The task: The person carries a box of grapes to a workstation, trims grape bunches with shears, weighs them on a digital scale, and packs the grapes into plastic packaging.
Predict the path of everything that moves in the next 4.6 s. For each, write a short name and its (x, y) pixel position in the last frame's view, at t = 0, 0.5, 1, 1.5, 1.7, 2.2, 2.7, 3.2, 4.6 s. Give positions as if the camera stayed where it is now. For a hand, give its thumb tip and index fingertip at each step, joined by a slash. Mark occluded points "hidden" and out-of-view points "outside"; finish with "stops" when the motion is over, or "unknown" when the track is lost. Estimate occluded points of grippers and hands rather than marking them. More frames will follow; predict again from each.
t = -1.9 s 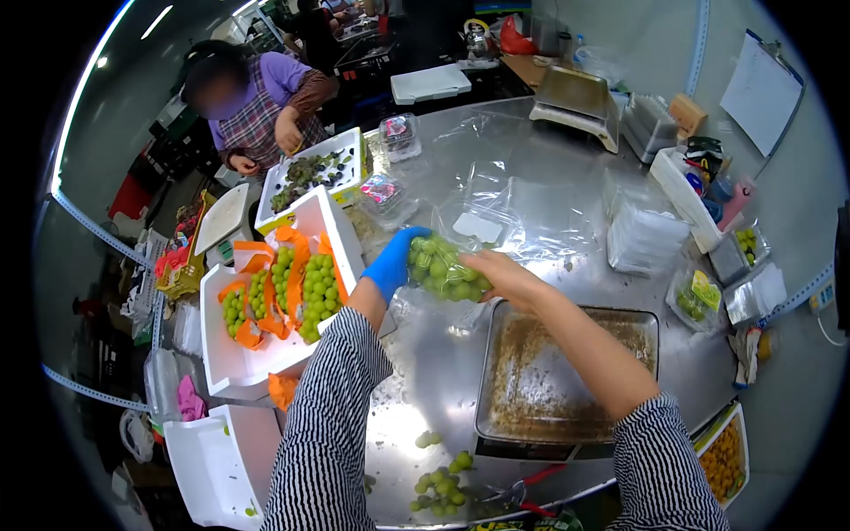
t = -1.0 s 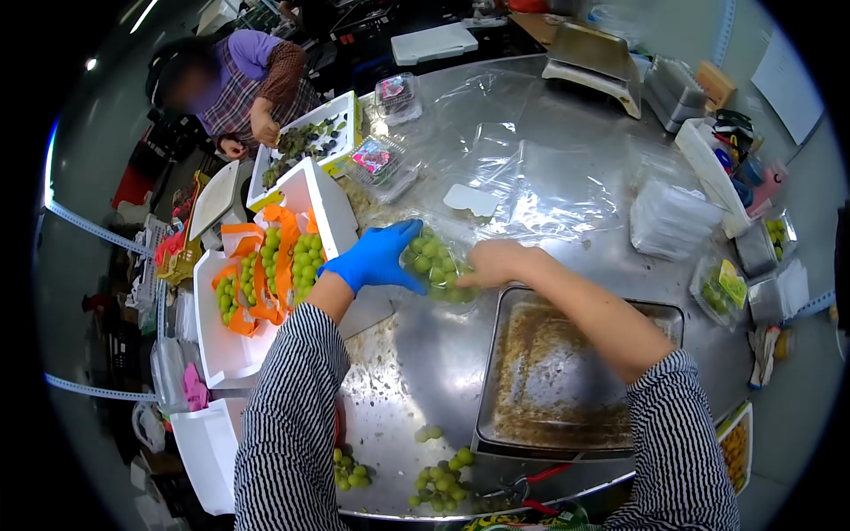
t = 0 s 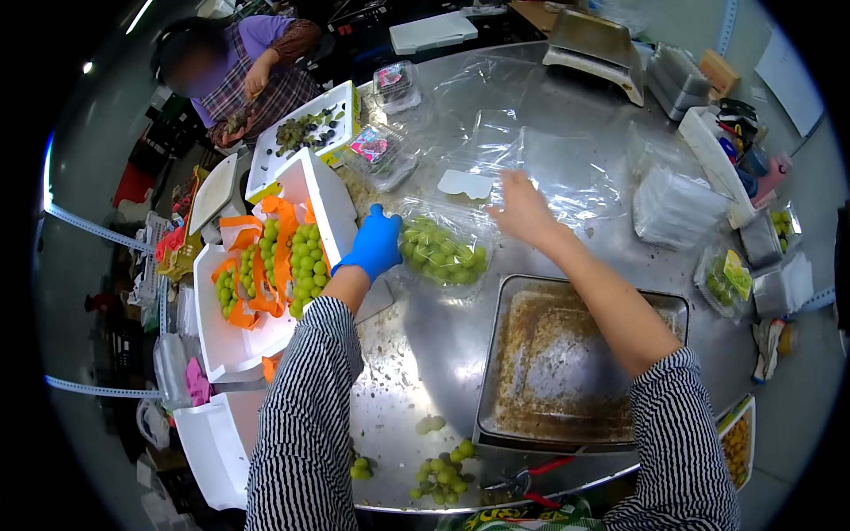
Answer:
bunch of green grapes in clear wrap: (442, 252) (442, 252) (449, 260) (447, 228) (440, 227) (445, 230) (446, 223) (286, 329) outside
clear clamshell box with yellow-green label: (448, 243) (444, 246) (456, 241) (445, 216) (438, 216) (437, 225) (434, 226) (256, 372) outside
left hand: (400, 257)/(395, 225) (408, 259)/(395, 234) (407, 262)/(397, 239) (413, 238)/(400, 221) (389, 235)/(391, 226) (405, 268)/(410, 266) (409, 269)/(408, 265) (298, 385)/(297, 379) outside
right hand: (482, 219)/(493, 181) (488, 184)/(492, 172) (501, 183)/(500, 178) (489, 219)/(466, 199) (503, 238)/(479, 220) (504, 226)/(503, 223) (510, 225)/(507, 222) (497, 278)/(495, 246) outside

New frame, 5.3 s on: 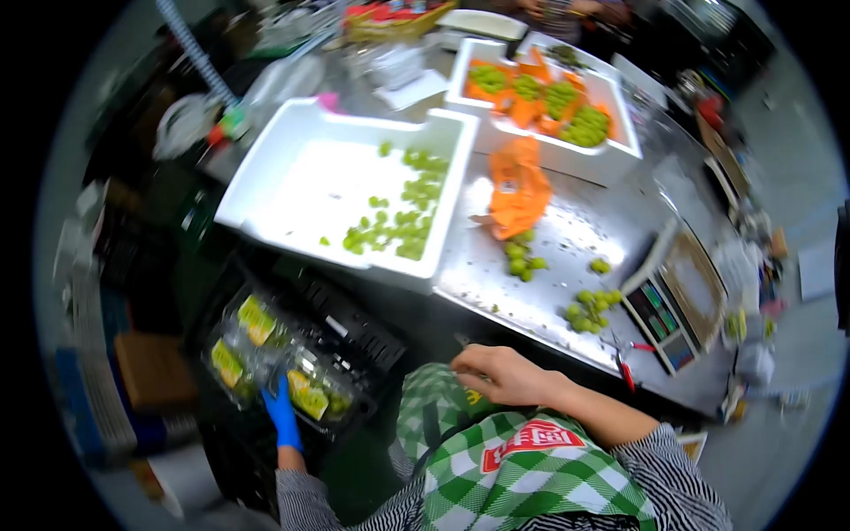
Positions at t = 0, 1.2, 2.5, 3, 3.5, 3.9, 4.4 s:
bunch of green grapes in clear wrap: (320, 394) hidden hidden hidden (328, 376) (328, 376) hidden
clear clamshell box with white pad: (732, 265) (732, 265) (748, 256) (675, 181) (612, 207) (616, 234) (616, 234)
left hand: (287, 378)/(263, 372) (470, 64)/(474, 64) (652, 234)/(655, 241) (641, 266)/(641, 269) (573, 280)/(569, 278) (467, 290)/(472, 288) (504, 272)/(503, 262)
right hand: (464, 379)/(459, 370) (624, 315)/(620, 311) (762, 263)/(761, 263) (688, 207)/(691, 199) (622, 233)/(620, 227) (599, 181)/(590, 141) (731, 227)/(706, 155)

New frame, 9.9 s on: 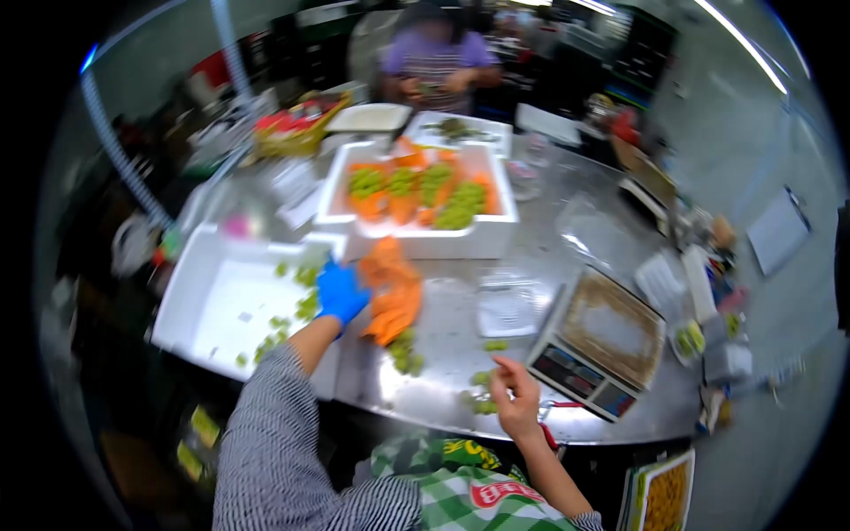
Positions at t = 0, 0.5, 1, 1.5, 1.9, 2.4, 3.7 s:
clear clamshell box with white pad: (509, 303) (509, 303) (509, 303) (509, 303) (509, 303) (515, 303) (513, 280)
left hand: (361, 288)/(350, 272) (363, 291)/(352, 269) (362, 257)/(369, 256) (213, 235)/(226, 213) (389, 340)/(378, 317) (386, 329)/(374, 315) (392, 310)/(371, 282)
right hand: (497, 381)/(498, 362) (269, 430)/(265, 422) (306, 450)/(303, 452) (312, 482)/(315, 468) (453, 336)/(470, 318) (489, 302)/(498, 294) (588, 249)/(592, 249)

